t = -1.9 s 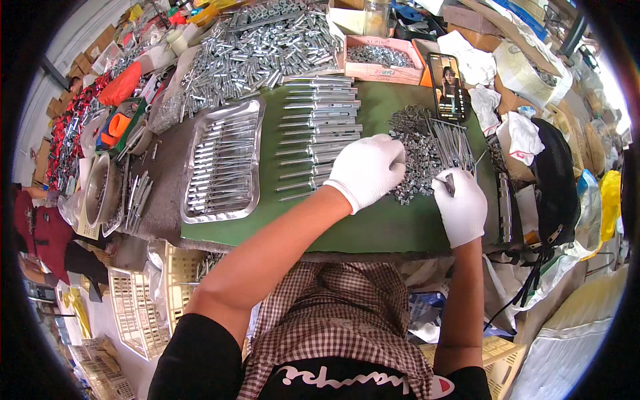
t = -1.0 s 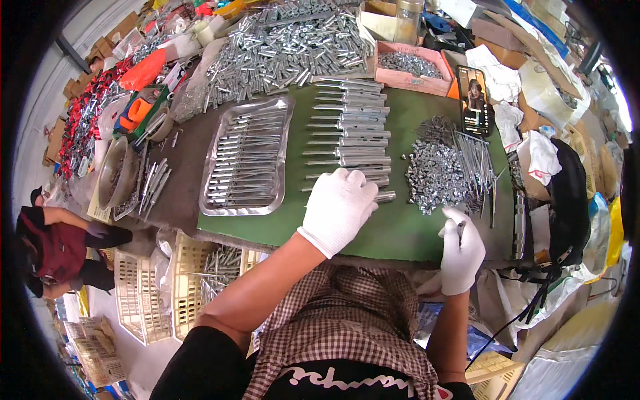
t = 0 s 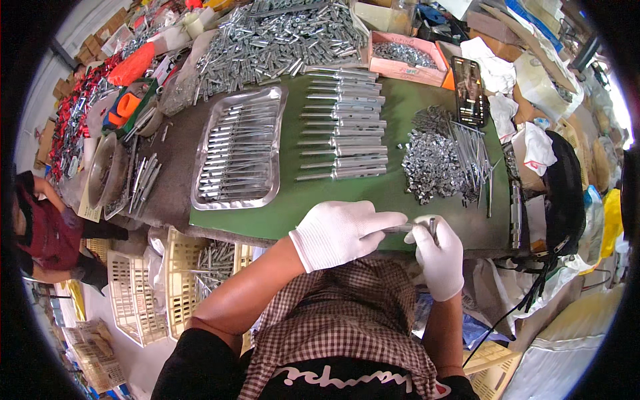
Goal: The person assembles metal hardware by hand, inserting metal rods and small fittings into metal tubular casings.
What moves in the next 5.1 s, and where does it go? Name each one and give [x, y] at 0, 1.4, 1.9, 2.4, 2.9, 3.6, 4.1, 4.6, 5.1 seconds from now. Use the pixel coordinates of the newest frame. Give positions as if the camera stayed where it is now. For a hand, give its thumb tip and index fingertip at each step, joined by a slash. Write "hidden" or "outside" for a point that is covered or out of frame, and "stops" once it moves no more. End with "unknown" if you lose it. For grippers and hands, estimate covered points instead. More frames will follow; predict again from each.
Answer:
small metal hand tool: [433, 229] [460, 192] [448, 230] [467, 203] [453, 203] [430, 239] [434, 232] [458, 221] [463, 217]
left hand: [375, 236]/[397, 221] [393, 238]/[401, 232] [394, 235]/[399, 230] [394, 234]/[399, 229] [395, 232]/[400, 229] [395, 235]/[402, 228] [389, 235]/[407, 222] [390, 239]/[404, 226] [407, 229]/[403, 224]
right hand: [417, 229]/[413, 228] [451, 192]/[456, 190] [431, 225]/[432, 222] [452, 198]/[461, 199] [444, 199]/[453, 198] [420, 235]/[423, 229] [419, 233]/[428, 226] [476, 203]/[453, 228] [476, 202]/[457, 226]

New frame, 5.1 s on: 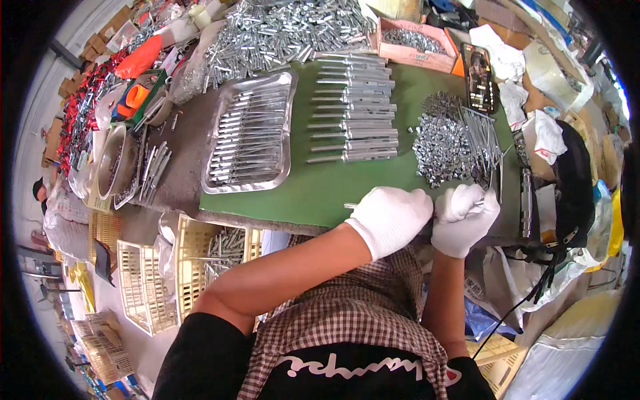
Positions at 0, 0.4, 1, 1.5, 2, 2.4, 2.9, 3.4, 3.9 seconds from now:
metal tubular casing with rod: [358, 156] [358, 156] [359, 174] [376, 207] [380, 207] [382, 214] stops
small metal hand tool: [476, 204] [460, 204] [444, 226] [444, 211] [452, 214] [485, 201] [476, 180] [472, 195] [449, 220]
left hand: [420, 215]/[416, 209] [246, 259]/[245, 242] [374, 184]/[373, 168] [392, 219]/[409, 197] [394, 213]/[413, 202] [400, 217]/[410, 213] [404, 217]/[414, 212] stops
right hand: [490, 190]/[470, 213] [478, 181]/[461, 173] [451, 198]/[433, 192] [429, 212]/[422, 213] [433, 214]/[434, 207] [472, 197]/[472, 189] [465, 179]/[469, 173] [460, 193]/[464, 185] [435, 219]/[438, 212]

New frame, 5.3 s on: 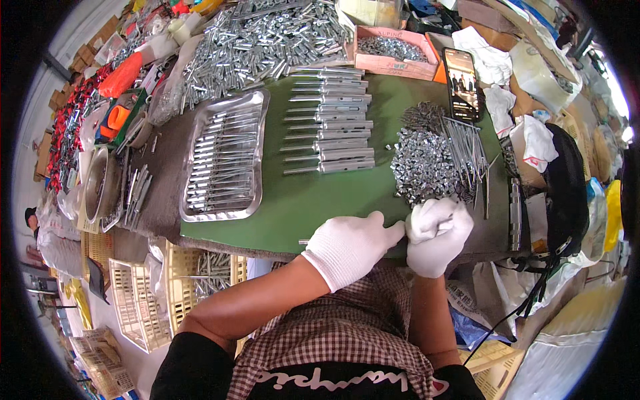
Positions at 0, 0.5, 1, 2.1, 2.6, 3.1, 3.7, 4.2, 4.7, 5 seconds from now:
metal tubular casing with rod: [358, 237] [335, 239] hidden hidden hidden hidden hidden hidden hidden hidden
metal tubular casing with rod: [335, 167] [335, 167] [335, 167] [355, 228] [357, 236] [358, 240] stops
small metal hand tool: [443, 226] [443, 235] [431, 231] [427, 229] [439, 231] [449, 179] [423, 236] [455, 208] [448, 197] [446, 197]
left hand: [381, 240]/[397, 228] [362, 241]/[358, 234] [344, 209]/[351, 184] [372, 243]/[378, 220] [372, 239]/[389, 233] [379, 240]/[388, 235] stops
right hand: [451, 204]/[433, 230] [456, 207]/[446, 214] [446, 205]/[422, 202] [415, 226]/[401, 231] [424, 227]/[417, 234] [438, 181]/[442, 174] [411, 238]/[416, 229] [444, 205]/[449, 200] [437, 198]/[447, 198] [438, 198]/[447, 195]

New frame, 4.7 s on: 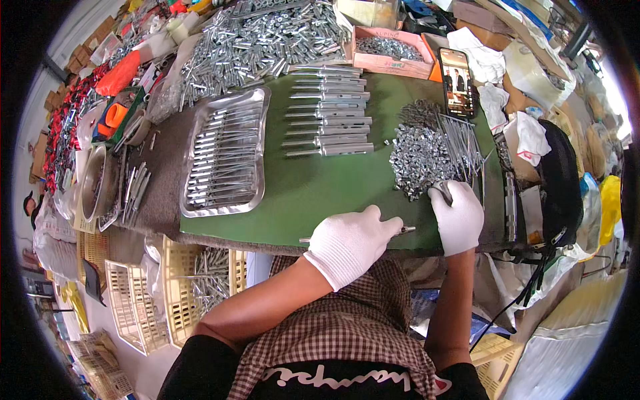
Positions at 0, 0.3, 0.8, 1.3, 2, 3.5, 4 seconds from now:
metal tubular casing with rod: [359, 234] [359, 235] [359, 235] [360, 234] [359, 234] [283, 216] hidden
small metal hand tool: [445, 192] [443, 192] [437, 190] [436, 223] [422, 232] [440, 224] [420, 238]
left hand: [381, 237]/[388, 227] [382, 237]/[388, 227] [382, 236]/[388, 229] [385, 235]/[388, 228] [380, 236]/[398, 222] [250, 194]/[297, 187] [257, 269]/[254, 261]
right hand: [435, 192]/[444, 193] [435, 193]/[444, 190] [432, 193]/[438, 186] [424, 226]/[428, 218] [411, 235]/[418, 226] [460, 197]/[446, 197] [421, 217]/[406, 223]

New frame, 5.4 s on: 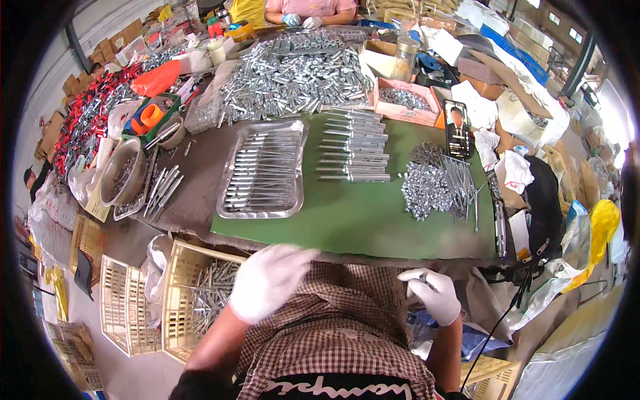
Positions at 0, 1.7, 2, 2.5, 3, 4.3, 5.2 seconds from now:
metal tubular casing with rod: [359, 178] [368, 177] [372, 171] [367, 180] [368, 177] [373, 247] hidden
left hand: [304, 267]/[309, 251] [389, 185]/[386, 187] [400, 183]/[395, 184] [390, 186]/[389, 185] [389, 185]/[388, 183] [349, 212]/[351, 211] [330, 222]/[332, 224]
right hand: [411, 284]/[403, 281] [444, 238]/[438, 230] [449, 219]/[443, 212] [444, 223]/[437, 217] [442, 222]/[436, 217] [431, 264]/[427, 259] [436, 210]/[437, 206]

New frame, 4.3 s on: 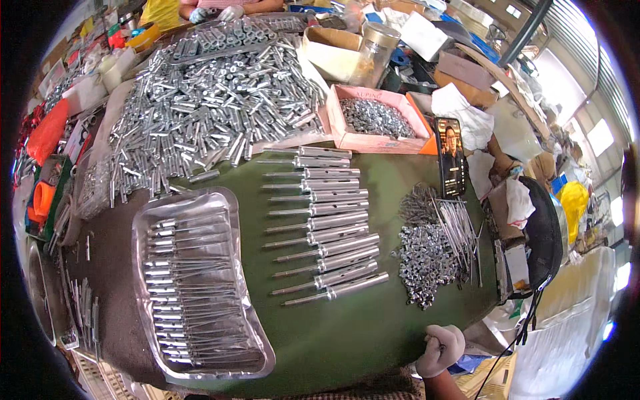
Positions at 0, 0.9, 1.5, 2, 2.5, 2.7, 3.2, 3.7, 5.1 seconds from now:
open cardboard box with red bag: [188, 350] [188, 350] [188, 329] [171, 357] [183, 326] [183, 336] [161, 366] [159, 350] hidden
left hand: [305, 256]/[306, 253] [285, 272]/[286, 270] [276, 288]/[275, 286] [270, 292]/[271, 293] [252, 278]/[249, 270] [254, 282]/[256, 280] [255, 298]/[247, 297] [245, 287]/[250, 286] [222, 300]/[226, 286]
right hand: [436, 335]/[430, 331] [433, 273]/[432, 264] [379, 286]/[384, 275] [410, 289]/[422, 277] [436, 290]/[449, 280] [426, 295]/[438, 283] [390, 273]/[403, 256] [373, 255]/[385, 238] [426, 314]/[427, 310]

